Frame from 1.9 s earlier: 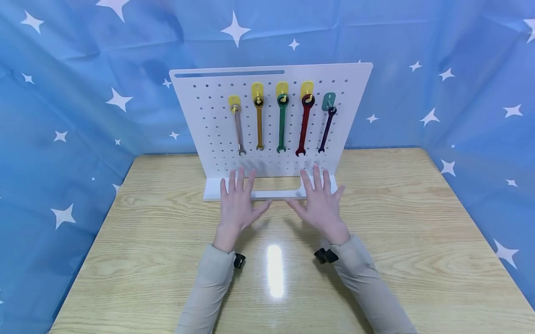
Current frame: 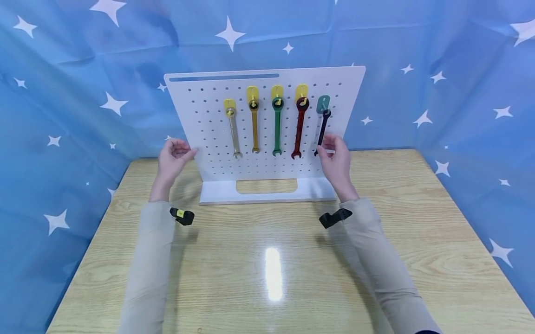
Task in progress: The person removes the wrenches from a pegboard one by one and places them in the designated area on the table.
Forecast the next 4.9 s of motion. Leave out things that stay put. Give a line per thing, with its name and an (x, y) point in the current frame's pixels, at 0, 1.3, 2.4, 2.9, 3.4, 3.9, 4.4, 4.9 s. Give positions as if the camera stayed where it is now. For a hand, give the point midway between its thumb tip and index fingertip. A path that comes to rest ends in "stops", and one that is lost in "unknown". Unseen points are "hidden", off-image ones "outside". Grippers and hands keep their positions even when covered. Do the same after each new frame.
small purple wrench: (322, 133) (322, 133) (322, 141) (325, 141) (327, 144) (338, 163) (347, 183) (352, 205)
right hand: (328, 140) (325, 140) (325, 149) (329, 149) (331, 153) (340, 172) (349, 191) (354, 213)

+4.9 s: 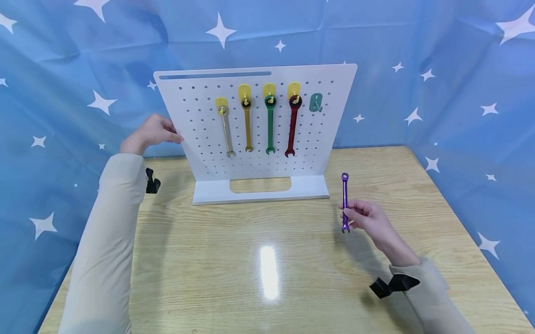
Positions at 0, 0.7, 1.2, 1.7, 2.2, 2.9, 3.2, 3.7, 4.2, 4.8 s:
small purple wrench: (345, 202) (351, 221) (350, 229) (350, 230) stops
right hand: (347, 210) (357, 230) (357, 237) (359, 241) (357, 230) (333, 184) (322, 170) (307, 145) (300, 135) (297, 133)

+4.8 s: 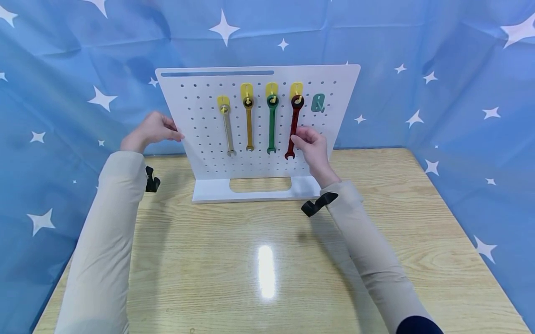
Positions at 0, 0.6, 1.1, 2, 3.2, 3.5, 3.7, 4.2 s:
large red wrench: (293, 127) (295, 133) (296, 138) (299, 139) (337, 184) (347, 194) (355, 201) (373, 218)
right hand: (298, 133) (301, 140) (301, 143) (305, 142) (342, 184) (351, 195) (359, 202) (376, 218)

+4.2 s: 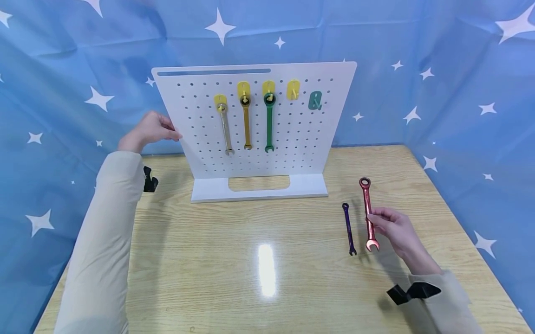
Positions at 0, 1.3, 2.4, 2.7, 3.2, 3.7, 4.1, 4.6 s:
large red wrench: (369, 214) (363, 229) (356, 204) stops
right hand: (374, 215) (370, 231) (370, 199) (357, 185) (334, 167) (311, 152) (292, 137) (277, 129)

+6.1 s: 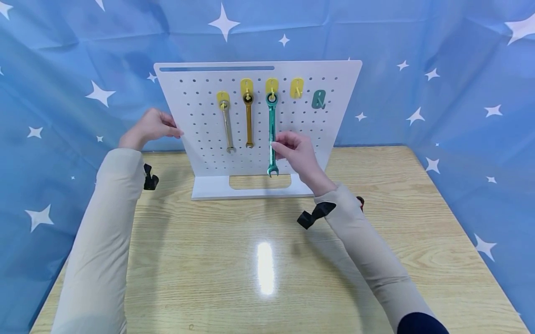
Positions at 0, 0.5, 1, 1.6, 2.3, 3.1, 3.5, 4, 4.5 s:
green wrench: (273, 135) (273, 131) (277, 139) (292, 161) (317, 177) (353, 196) (369, 206) (375, 217) (377, 225)
right hand: (278, 142) (278, 137) (283, 146) (299, 167) (323, 183) (359, 202) (374, 210) (381, 220) (385, 226)

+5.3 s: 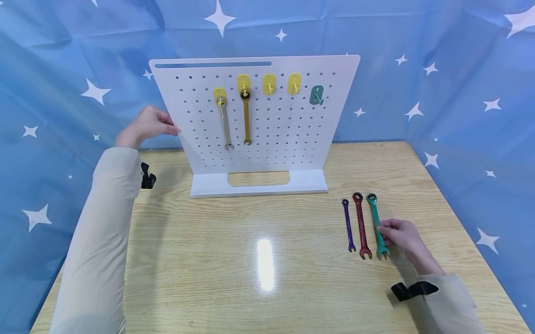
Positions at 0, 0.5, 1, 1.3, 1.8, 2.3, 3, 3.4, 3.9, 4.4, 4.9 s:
right hand: (386, 228) (387, 232) (388, 232) (382, 214) (362, 189) (335, 171) (290, 149) (269, 136) (255, 122) (250, 130) (251, 138)

